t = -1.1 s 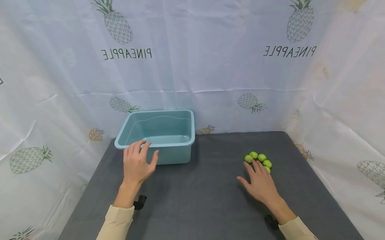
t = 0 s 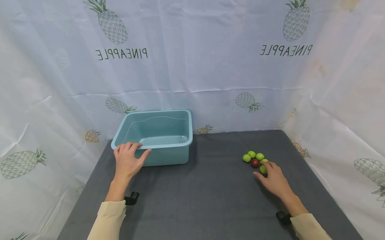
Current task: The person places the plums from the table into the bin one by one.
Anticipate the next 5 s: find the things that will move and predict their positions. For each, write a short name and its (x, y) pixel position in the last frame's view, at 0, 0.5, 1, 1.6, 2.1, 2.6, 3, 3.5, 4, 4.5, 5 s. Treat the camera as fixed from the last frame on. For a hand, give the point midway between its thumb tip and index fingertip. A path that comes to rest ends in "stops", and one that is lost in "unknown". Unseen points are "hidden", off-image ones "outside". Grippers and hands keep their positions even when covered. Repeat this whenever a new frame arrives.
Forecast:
light blue plastic bin: (154, 137) (155, 137) (156, 139) (158, 140) (160, 141) (164, 142) (167, 143) (168, 144) (172, 144) (175, 145) (176, 146)
green plum: (263, 169) (264, 170) (264, 169) (264, 170) (262, 170) (259, 171) (256, 171) (252, 171) (248, 170) (245, 166) (244, 162)
left hand: (144, 151) (145, 151) (147, 153) (149, 155) (151, 157) (155, 159) (157, 160) (160, 160) (163, 162) (166, 162) (168, 163)
right hand: (260, 169) (263, 169) (265, 170) (265, 171) (262, 170) (259, 170) (256, 171) (252, 171) (248, 170) (246, 167) (245, 163)

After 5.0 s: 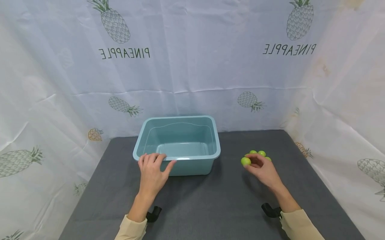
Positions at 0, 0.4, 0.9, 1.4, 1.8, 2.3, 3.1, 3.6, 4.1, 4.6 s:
light blue plastic bin: (178, 145) (179, 145) (182, 146) (184, 148) (186, 149) (187, 149) stops
green plum: (245, 161) (246, 159) (245, 155) (246, 151) (244, 149) (243, 149) (242, 147) (241, 147) (241, 146) (239, 142)
left hand: (170, 162) (171, 163) (174, 165) (178, 166) (180, 167) (179, 168) (151, 149) (148, 146) (150, 148) (152, 150)
right hand: (246, 163) (246, 161) (246, 156) (246, 152) (245, 151) (244, 150) (243, 148) (242, 148) (242, 147) (239, 143)

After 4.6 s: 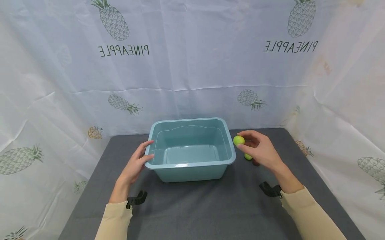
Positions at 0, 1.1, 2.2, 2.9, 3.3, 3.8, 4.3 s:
light blue plastic bin: (190, 149) (196, 154) (199, 157) stops
green plum: (239, 141) (220, 137) (198, 131) (189, 132) (183, 137) (182, 142) (182, 147)
left hand: (152, 148) (156, 154) (158, 157) stops
right hand: (239, 142) (223, 138) (205, 133) (195, 138) (190, 142) (188, 149) (188, 154)

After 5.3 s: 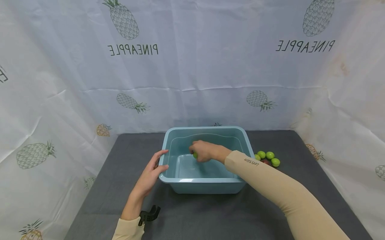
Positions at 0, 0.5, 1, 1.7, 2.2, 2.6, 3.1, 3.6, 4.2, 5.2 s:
green plum: (196, 155) (196, 165) stops
right hand: (194, 158) (193, 152) (192, 145) (207, 145) (229, 144) (243, 142) (256, 143) (269, 147) (277, 153) (277, 161)

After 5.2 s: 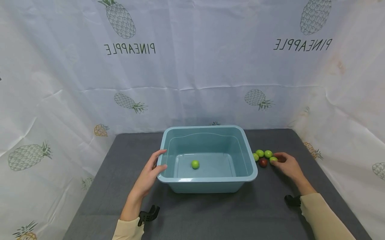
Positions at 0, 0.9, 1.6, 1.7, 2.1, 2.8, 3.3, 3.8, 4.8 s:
green plum: (273, 160) (274, 159) (272, 154) (271, 152) (268, 150) (261, 146) (256, 143) (251, 139) (231, 134)
right hand: (275, 159) (275, 159) (273, 153) (272, 152) (269, 150) (260, 147) (255, 143) (250, 140) (230, 137)

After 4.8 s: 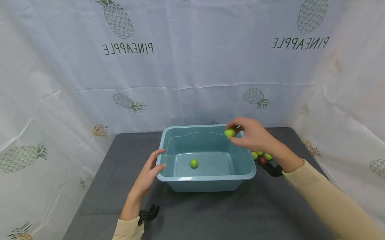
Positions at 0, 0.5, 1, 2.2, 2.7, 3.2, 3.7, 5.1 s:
green plum: (230, 133) (218, 131) (208, 132) (200, 144) (199, 152) (198, 156) (207, 164) hidden
right hand: (229, 135) (216, 134) (205, 134) (199, 149) (197, 154) (196, 159) (195, 157) (202, 143)

